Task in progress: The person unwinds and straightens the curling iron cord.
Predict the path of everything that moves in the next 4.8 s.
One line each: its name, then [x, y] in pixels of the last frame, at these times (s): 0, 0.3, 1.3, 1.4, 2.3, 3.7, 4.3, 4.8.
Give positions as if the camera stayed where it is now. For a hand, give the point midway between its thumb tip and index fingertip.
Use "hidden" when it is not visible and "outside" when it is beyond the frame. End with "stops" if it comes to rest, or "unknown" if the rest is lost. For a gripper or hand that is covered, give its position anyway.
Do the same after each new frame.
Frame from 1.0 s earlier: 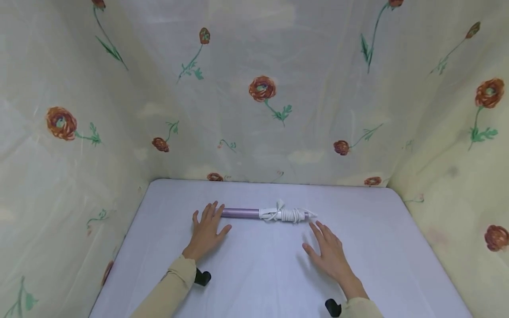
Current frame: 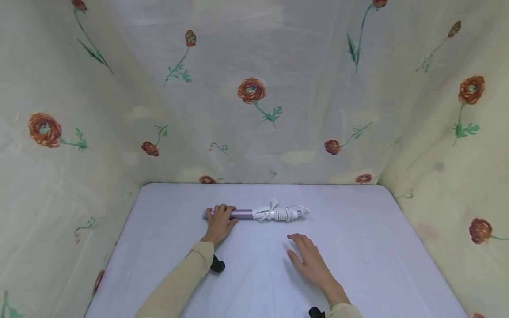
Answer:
right hand: [295, 237] [293, 237] [279, 210] [278, 209] [281, 210] [283, 219] [282, 226] [283, 224]

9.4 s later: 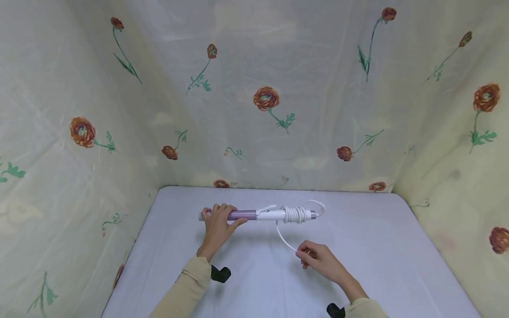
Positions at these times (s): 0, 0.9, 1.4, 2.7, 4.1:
right hand: [303, 247] [301, 238] [308, 227] [321, 199] [311, 233]

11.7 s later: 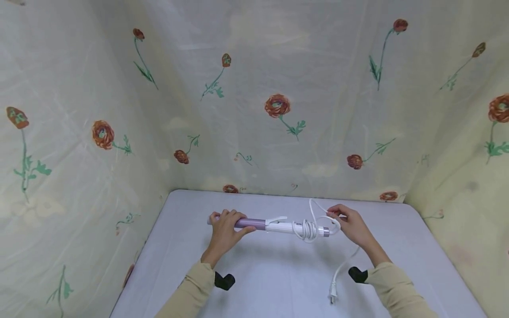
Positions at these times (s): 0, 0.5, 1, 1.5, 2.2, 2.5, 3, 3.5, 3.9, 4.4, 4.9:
right hand: [332, 210] [333, 207] [337, 208] [332, 218] [319, 252] [311, 256] [293, 247] [291, 241] [299, 242] [313, 237] [322, 227]

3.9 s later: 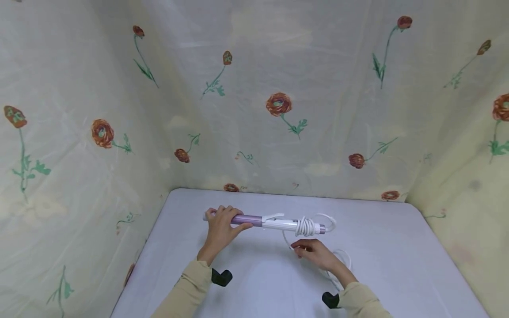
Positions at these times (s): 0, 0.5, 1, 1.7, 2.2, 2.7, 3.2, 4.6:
right hand: [301, 242] [314, 236] [324, 226] [330, 210] [329, 205] [327, 215] [319, 238] [319, 245]

